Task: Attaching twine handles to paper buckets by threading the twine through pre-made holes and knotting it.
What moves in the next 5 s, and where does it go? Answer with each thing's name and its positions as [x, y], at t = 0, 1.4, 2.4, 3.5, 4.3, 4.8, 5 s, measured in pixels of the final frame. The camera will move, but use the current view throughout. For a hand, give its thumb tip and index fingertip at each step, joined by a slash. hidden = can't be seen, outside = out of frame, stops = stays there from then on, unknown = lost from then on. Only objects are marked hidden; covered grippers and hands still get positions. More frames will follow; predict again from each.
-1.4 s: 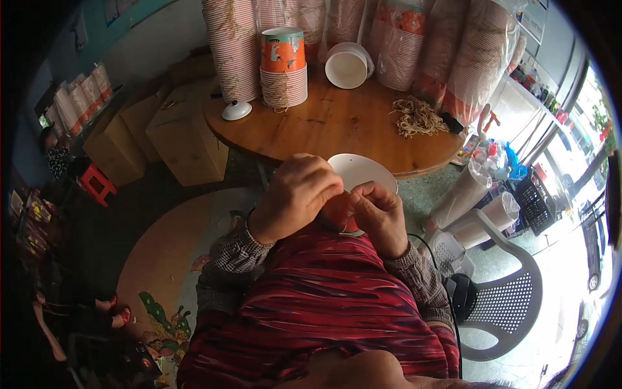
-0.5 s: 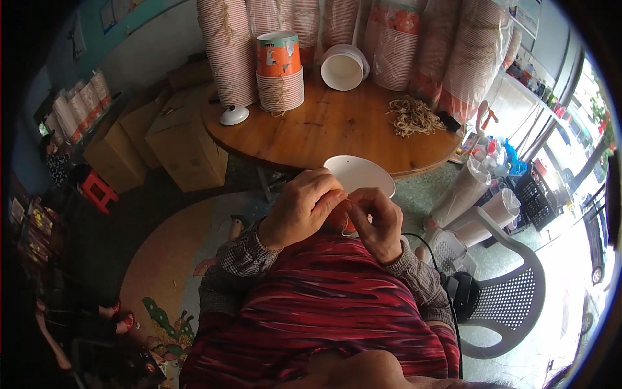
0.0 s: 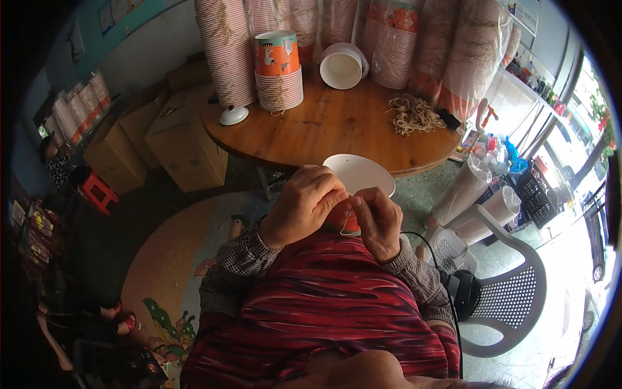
orange printed paper bucket: [354, 193] [317, 192] [334, 212] [335, 209] [340, 212] stops
piece of twine: [345, 218] [363, 176] [369, 188] [348, 205] [349, 199] [359, 197] [358, 196]
left hand: [345, 193]/[340, 190] [325, 178]/[327, 174] [335, 196]/[340, 189] [350, 208]/[355, 192] [346, 202]/[344, 200] [343, 181]/[339, 182] [348, 178]/[342, 177]
right hand: [357, 199]/[358, 199] [387, 175]/[386, 176] [377, 187]/[376, 188] [357, 211]/[361, 207] [363, 180]/[356, 171] [352, 191]/[351, 184] [352, 194]/[351, 188]

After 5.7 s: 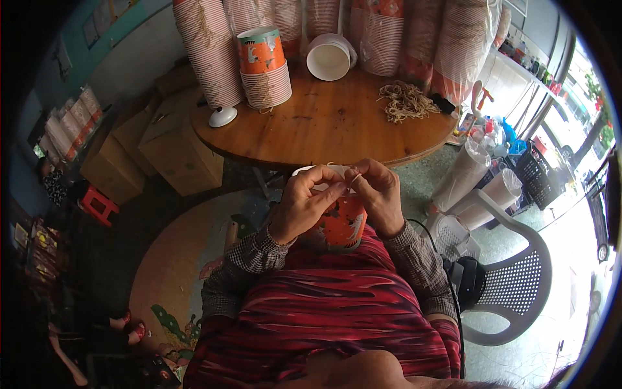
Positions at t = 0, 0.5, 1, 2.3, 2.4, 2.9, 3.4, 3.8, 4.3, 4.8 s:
left hand: [346, 188]/[344, 181] [339, 184]/[340, 184] [335, 178]/[340, 180] [339, 181]/[342, 181] stops
right hand: [350, 174]/[352, 177] [364, 164]/[357, 162] [348, 185]/[346, 176] [347, 178]/[352, 182] [348, 178]/[353, 182] [360, 174]/[361, 153] [348, 179]/[362, 165] [357, 177]/[365, 157] [352, 186]/[358, 163] [350, 179]/[364, 165]

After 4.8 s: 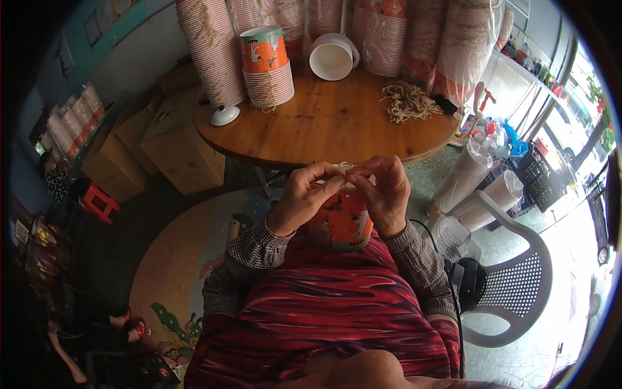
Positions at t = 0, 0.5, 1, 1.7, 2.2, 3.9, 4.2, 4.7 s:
left hand: [342, 179]/[347, 178] [340, 178]/[343, 173] [340, 181]/[340, 175] [339, 181]/[333, 181] [341, 198]/[342, 196] [346, 190]/[347, 176] [342, 178]/[342, 171] [342, 178]/[342, 172]
right hand: [353, 178]/[366, 164] [360, 168]/[381, 158] [365, 167]/[385, 160] [359, 170]/[373, 161] [361, 173]/[375, 164] [347, 183]/[362, 176] [360, 171]/[355, 162] [353, 186]/[356, 170]

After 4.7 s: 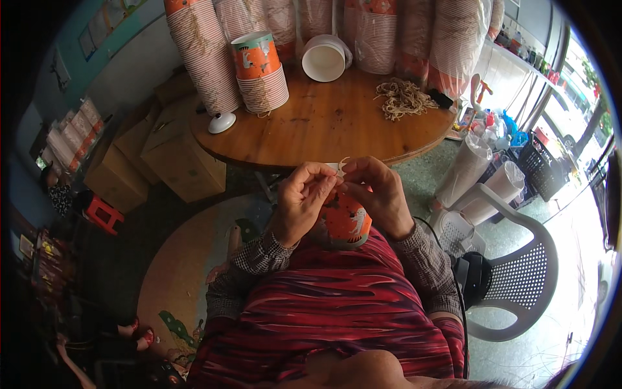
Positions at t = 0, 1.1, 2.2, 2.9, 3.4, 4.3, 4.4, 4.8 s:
right hand: [347, 185]/[349, 170] [349, 187]/[349, 183] [348, 183]/[350, 180] [349, 183]/[352, 178] [344, 187]/[353, 181] stops

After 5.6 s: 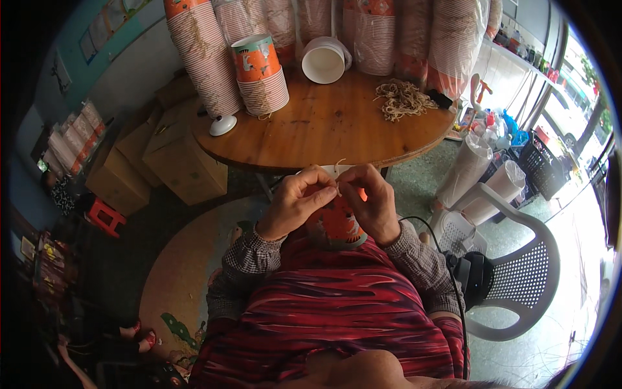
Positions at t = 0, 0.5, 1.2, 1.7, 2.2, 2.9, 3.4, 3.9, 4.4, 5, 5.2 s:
piece of twine: [337, 182] [337, 174] [336, 178] [337, 177] [336, 174] [334, 177] [333, 178] [339, 181] [343, 179] [341, 167] [343, 165]
left hand: [334, 187]/[336, 186] [330, 182]/[333, 183] [329, 180]/[333, 181] [333, 184]/[334, 183] [329, 185]/[333, 185] [328, 180]/[329, 177] [321, 171]/[322, 168] [328, 176]/[325, 173] [337, 187]/[336, 173] [340, 188]/[337, 179] [338, 185]/[339, 181]
right hand: [345, 187]/[347, 179] [341, 189]/[342, 181] [339, 188]/[345, 177] [344, 186]/[349, 178] [339, 193]/[340, 182] [345, 186]/[346, 178] [352, 189]/[355, 184] [352, 203]/[353, 198] [353, 183]/[356, 176] [345, 186]/[348, 180] [350, 180]/[347, 170]

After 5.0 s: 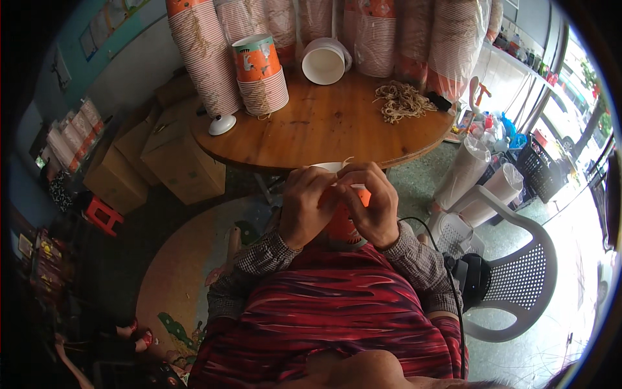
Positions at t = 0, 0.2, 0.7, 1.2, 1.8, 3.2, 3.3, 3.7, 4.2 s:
orange printed paper bucket: [342, 206] [343, 206] [337, 204] [331, 205] [343, 203] [321, 201] [321, 202] [330, 197] [298, 159]
piece of twine: [342, 168] [344, 166] [333, 180] [331, 176] [354, 174] [334, 208] [334, 210] [353, 205] [317, 165]
left hand: [340, 189]/[337, 179] [339, 186]/[339, 181] [315, 175]/[324, 180] [330, 180]/[328, 182] [334, 188]/[330, 190] [324, 200]/[328, 195] [324, 201]/[328, 196] [326, 212]/[333, 210] [281, 183]/[282, 179]
right hand: [345, 187]/[349, 181] [351, 181]/[348, 171] [349, 178]/[342, 181] [340, 178]/[341, 178] [398, 146]/[398, 150] [351, 215]/[342, 211] [352, 216]/[344, 212] [375, 179]/[374, 180] [356, 183]/[347, 187]

